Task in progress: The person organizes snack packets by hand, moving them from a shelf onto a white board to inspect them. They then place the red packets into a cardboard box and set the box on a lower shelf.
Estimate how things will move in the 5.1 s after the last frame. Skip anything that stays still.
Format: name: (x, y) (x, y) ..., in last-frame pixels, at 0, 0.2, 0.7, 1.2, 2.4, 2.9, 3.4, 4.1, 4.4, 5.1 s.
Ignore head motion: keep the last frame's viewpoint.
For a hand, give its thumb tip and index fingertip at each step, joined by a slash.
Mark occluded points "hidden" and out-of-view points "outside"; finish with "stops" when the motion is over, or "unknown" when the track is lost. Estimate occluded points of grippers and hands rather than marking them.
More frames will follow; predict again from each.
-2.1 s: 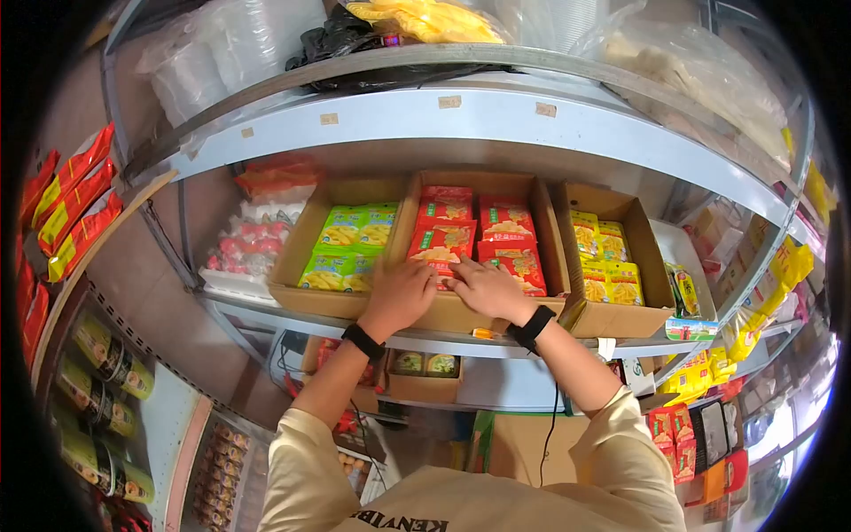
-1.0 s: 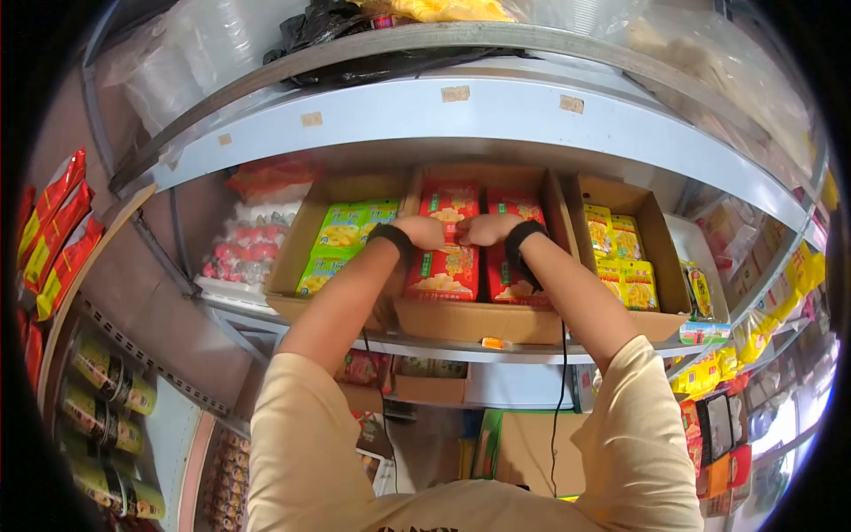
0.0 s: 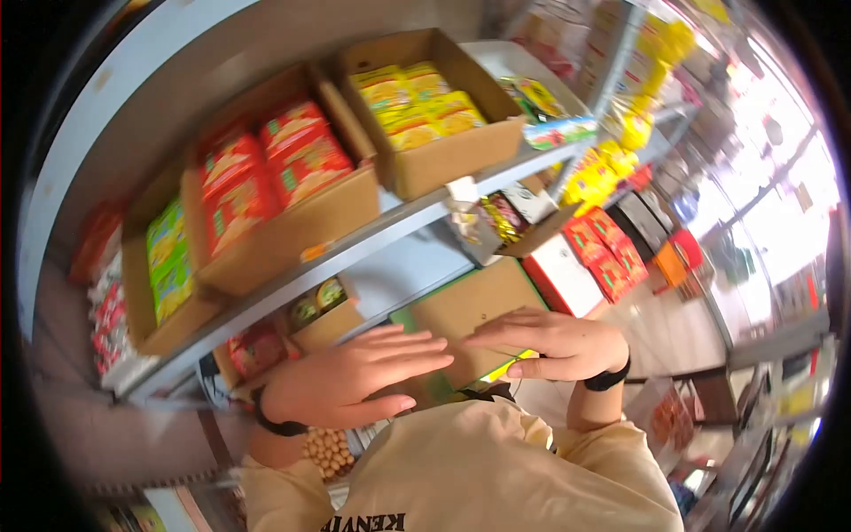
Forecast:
red snack packet: (582, 239) (582, 239) (582, 239) (583, 238) (493, 330) (374, 298) (310, 231) (271, 120) (279, 116) (286, 128)
left hand: (408, 401)/(446, 360) (487, 354)/(509, 326) (587, 270)/(587, 274) (581, 250)/(573, 256) (473, 368)/(471, 347) (358, 373)/(333, 346) (304, 325)/(286, 291) (251, 112)/(260, 123) (266, 127)/(271, 132) (185, 254)/(229, 214)
right hand: (509, 367)/(473, 336) (580, 344)/(568, 324) (628, 281)/(623, 280) (604, 247)/(607, 237) (518, 343)/(515, 342) (422, 353)/(427, 299) (359, 292)/(338, 250) (296, 121)/(298, 118) (300, 139)/(300, 141) (295, 201)/(300, 176)

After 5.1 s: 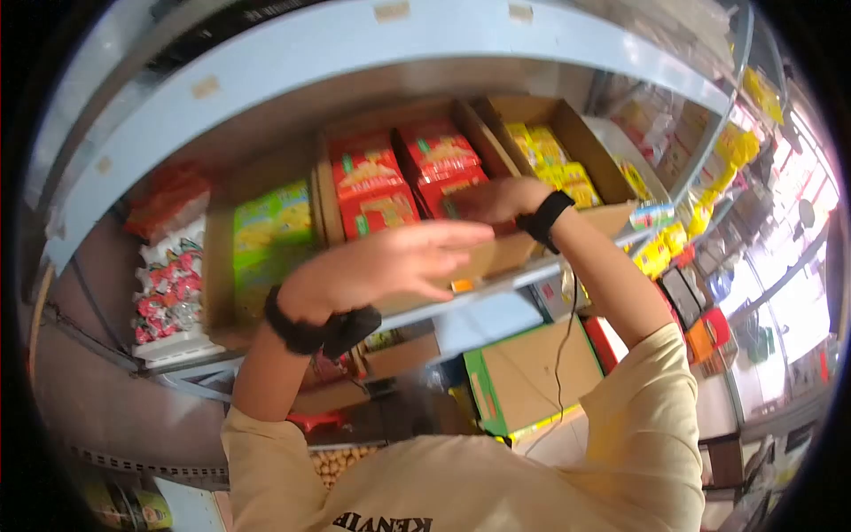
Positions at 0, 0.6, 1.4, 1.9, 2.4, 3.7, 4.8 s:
green-edged cardboard box: (535, 375) (535, 375) (535, 375) (544, 380) (562, 380) (550, 387) (550, 388)
left hand: (453, 260)/(482, 235) (467, 375)/(471, 381) (492, 380)/(469, 381) (512, 385)/(513, 384) (551, 376)/(554, 376) (530, 353)/(531, 342) (504, 358)/(495, 353)
right hand: (461, 232)/(456, 209) (548, 418)/(542, 412) (517, 435)/(535, 412) (535, 440)/(528, 436) (560, 436)/(559, 435) (591, 419)/(593, 416) (554, 427)/(552, 418)

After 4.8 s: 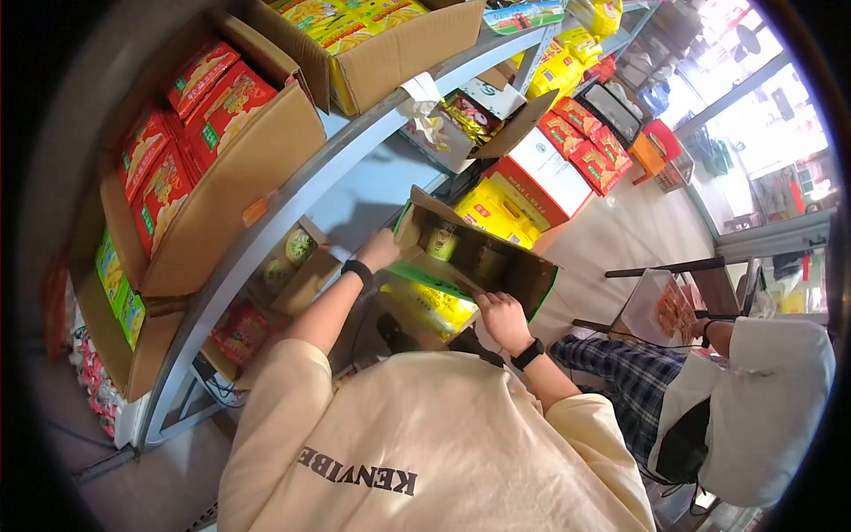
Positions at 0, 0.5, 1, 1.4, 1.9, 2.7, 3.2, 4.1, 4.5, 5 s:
green-edged cardboard box: (475, 255) (468, 275) (467, 272) (456, 285) (481, 257) (471, 252) (473, 240) stops
left hand: (399, 244)/(389, 242) (394, 262)/(384, 259) (398, 267)/(391, 237) (414, 247)/(432, 236) (430, 244)/(437, 234) (431, 303)/(429, 305) (430, 272)/(428, 275) (450, 284)/(425, 263) (475, 329)/(472, 306) (596, 313)/(601, 291)
right hand: (487, 310)/(481, 299) (540, 275)/(544, 251) (523, 265)/(527, 266) (506, 291)/(506, 291) (525, 296)/(526, 279) (483, 309)/(500, 291) (496, 281)/(500, 278) (609, 268)/(611, 265) (604, 302)/(606, 299) (627, 242)/(625, 233)

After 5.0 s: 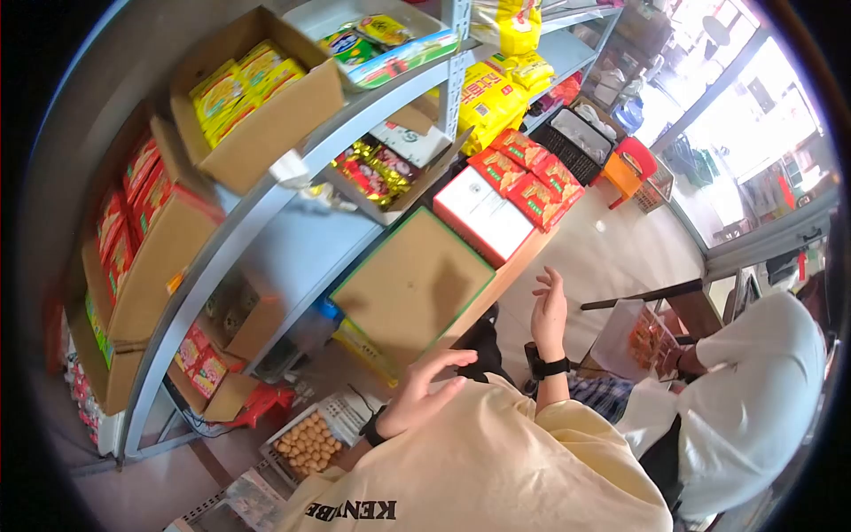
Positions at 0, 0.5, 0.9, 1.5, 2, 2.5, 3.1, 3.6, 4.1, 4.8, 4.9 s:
red snack packet: (536, 201) (536, 201) (532, 200) (499, 226) (341, 349) (300, 379) (162, 290) (140, 211) (144, 211) (151, 206) (151, 206)
left hand: (462, 379)/(470, 355) (539, 205)/(537, 210) (533, 207)/(532, 206) (489, 240)/(484, 237) (335, 409)/(321, 383) (319, 445)/(286, 410) (156, 370)/(120, 341) (132, 289)/(119, 264) (135, 283)/(122, 268) (217, 367)/(214, 345) (243, 374)/(244, 351)
right hand: (541, 289)/(539, 279) (571, 203)/(572, 197) (551, 210)/(553, 203) (526, 223)/(521, 211) (374, 361)/(369, 357) (341, 412)/(321, 385) (184, 341)/(173, 306) (132, 247)/(135, 229) (134, 249)/(140, 235) (325, 347)/(326, 338) (369, 369)/(371, 361)

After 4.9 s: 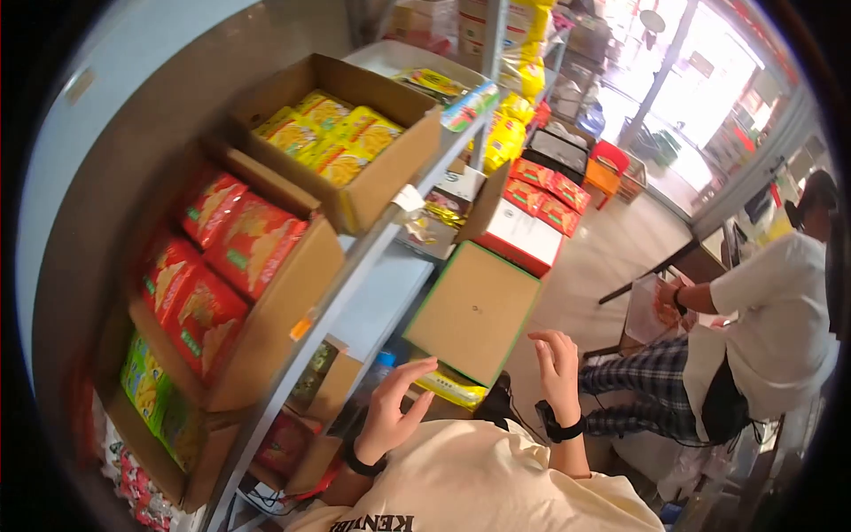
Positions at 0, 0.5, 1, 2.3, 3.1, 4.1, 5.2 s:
red snack packet: (523, 196) (523, 196) (523, 196) (523, 196) (510, 217) (518, 263) (191, 342)
left hand: (430, 392)/(433, 365) (518, 365)/(511, 333) (571, 358)/(565, 325) (569, 285)/(557, 257) (526, 229)/(513, 232) (517, 297)/(509, 289) (226, 378)/(209, 370)
right hand: (539, 345)/(536, 340) (612, 307)/(608, 302) (632, 294)/(629, 289) (600, 223)/(597, 221) (533, 243)/(526, 233) (544, 275)/(533, 265) (228, 354)/(229, 325)

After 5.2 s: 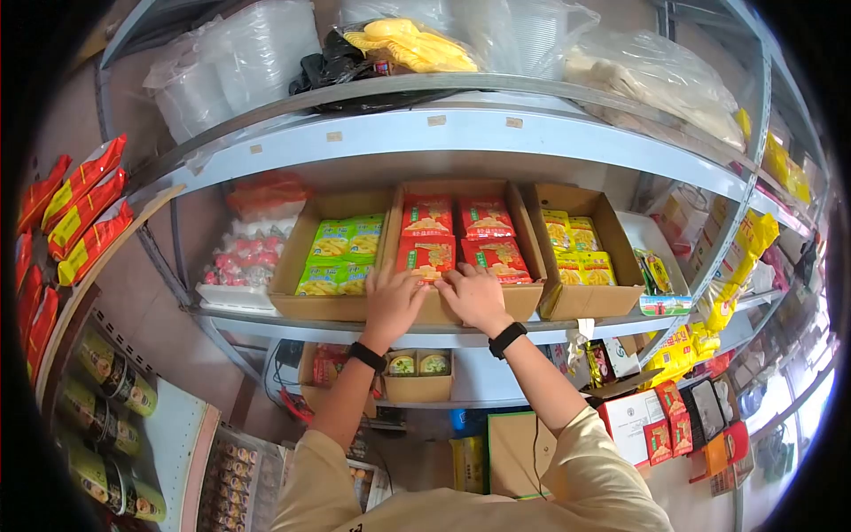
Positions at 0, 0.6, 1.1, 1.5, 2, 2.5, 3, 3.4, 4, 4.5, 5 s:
left hand: (425, 290)/(418, 278) (431, 293)/(418, 282) (433, 295)/(419, 280) (433, 297)/(426, 277) (433, 297)/(423, 281) (454, 286)/(438, 267) (456, 285)/(435, 255) (459, 284)/(439, 259) (467, 426)/(472, 399) (569, 453)/(576, 434) (656, 453)/(654, 451)
right hand: (442, 283)/(452, 277) (440, 286)/(452, 284) (484, 281)/(500, 284) (485, 280)/(495, 276) (486, 281)/(494, 279) (490, 281)/(502, 283) (484, 276)/(494, 269) (486, 278)/(491, 274) (613, 412)/(606, 402) (641, 448)/(639, 440) (674, 447)/(676, 446)

